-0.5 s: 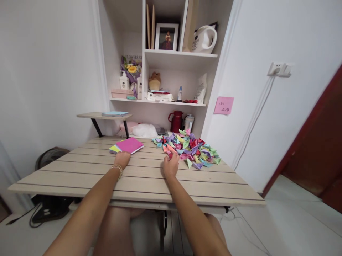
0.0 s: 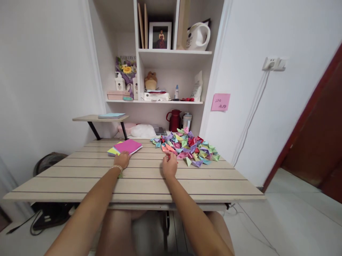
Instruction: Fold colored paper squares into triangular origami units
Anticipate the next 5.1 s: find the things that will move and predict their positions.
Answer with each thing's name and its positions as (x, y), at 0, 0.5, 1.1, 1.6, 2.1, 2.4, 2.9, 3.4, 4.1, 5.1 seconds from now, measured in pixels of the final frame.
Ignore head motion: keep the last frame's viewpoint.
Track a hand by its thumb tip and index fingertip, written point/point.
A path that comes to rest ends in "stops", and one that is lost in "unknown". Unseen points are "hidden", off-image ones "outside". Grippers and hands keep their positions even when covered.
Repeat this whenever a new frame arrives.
magenta paper square: (128, 146) (129, 146) (127, 144) (142, 143) (152, 157) (152, 158) (149, 158) (152, 156) (149, 156) (149, 153)
left hand: (131, 155)/(130, 155) (130, 155)/(128, 155) (127, 153)/(127, 153) (144, 154)/(145, 154) (143, 162)/(145, 159) (140, 159)/(141, 159) (145, 161)/(141, 151) (148, 161)/(147, 156) (146, 156)/(145, 155) (142, 157)/(137, 155)
right hand: (168, 158)/(166, 153) (167, 158)/(164, 155) (166, 158)/(163, 156) (158, 162)/(164, 150) (156, 164)/(160, 154) unknown

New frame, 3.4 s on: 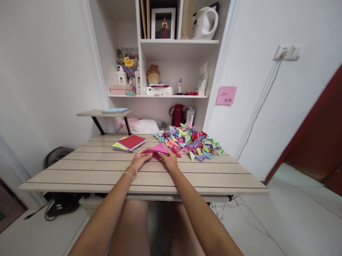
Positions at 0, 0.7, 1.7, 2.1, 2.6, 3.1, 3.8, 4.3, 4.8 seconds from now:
left hand: (152, 155)/(150, 150) (149, 151)/(149, 150) (146, 151)/(141, 150) (152, 157)/(151, 151) (153, 156)/(151, 156) (152, 155)/(147, 148) (152, 153)/(153, 154) (154, 160)/(153, 151) (153, 158)/(152, 150)

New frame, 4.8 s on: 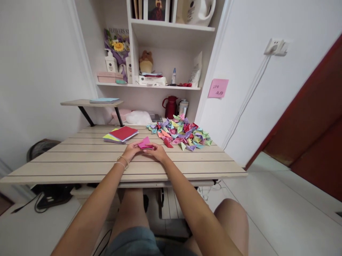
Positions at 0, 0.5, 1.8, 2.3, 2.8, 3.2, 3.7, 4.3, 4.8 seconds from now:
magenta paper square: (145, 144) (149, 141) (145, 144) (147, 145) (147, 147) (148, 148) (147, 147) (149, 150) (147, 151)
right hand: (145, 152)/(146, 146) (150, 143)/(149, 145) (149, 146)/(150, 143) (148, 148)/(150, 149) (149, 146)/(149, 149) (150, 146)/(150, 147) (151, 144)/(150, 146) (150, 145)/(152, 149) (151, 146)/(151, 143)

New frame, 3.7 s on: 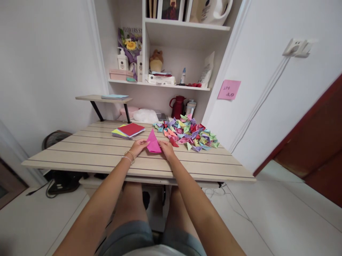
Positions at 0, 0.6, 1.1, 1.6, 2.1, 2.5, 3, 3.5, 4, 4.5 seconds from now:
magenta paper square: (153, 144) (155, 146) (154, 147) (154, 146) (156, 149) (155, 149) (156, 149) (155, 151) (156, 148) (157, 148)
right hand: (158, 141)/(156, 143) (157, 142)/(158, 146) (157, 143)/(157, 140) (157, 145)/(155, 142) (156, 148)/(155, 145) (157, 146)/(155, 144) (158, 144)/(155, 141) (156, 148)/(152, 145) (158, 145)/(156, 143) (159, 144)/(157, 143)

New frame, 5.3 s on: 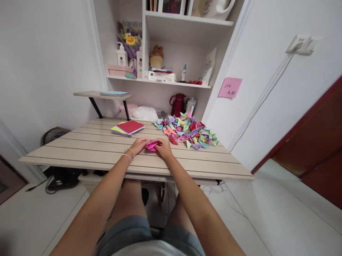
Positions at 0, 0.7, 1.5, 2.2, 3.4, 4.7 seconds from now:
left hand: (151, 141)/(152, 141) (153, 145)/(153, 143) (148, 139)/(145, 138) (150, 140)/(149, 140) stops
right hand: (156, 146)/(151, 143) (158, 146)/(156, 135) (151, 144)/(150, 146) (152, 143)/(153, 139) (157, 139)/(157, 140) (155, 141)/(152, 144)

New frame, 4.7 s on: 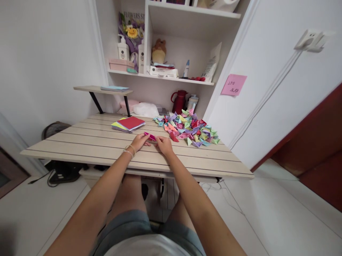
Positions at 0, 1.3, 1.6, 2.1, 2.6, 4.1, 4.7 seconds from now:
magenta paper square: (150, 137) (151, 138) (152, 137) (152, 140) (153, 138) (151, 132) (153, 130)
left hand: (151, 136)/(152, 138) (152, 138)/(152, 135) (153, 139)/(153, 137) (152, 138)/(150, 135) (154, 140)/(153, 139) (153, 135)/(155, 134) (155, 135)/(157, 130)
right hand: (156, 137)/(153, 140) (155, 139)/(153, 137) (157, 136)/(155, 136) (157, 138)/(155, 137) (153, 140)/(153, 137) (153, 135)/(152, 130) (155, 130)/(151, 126)

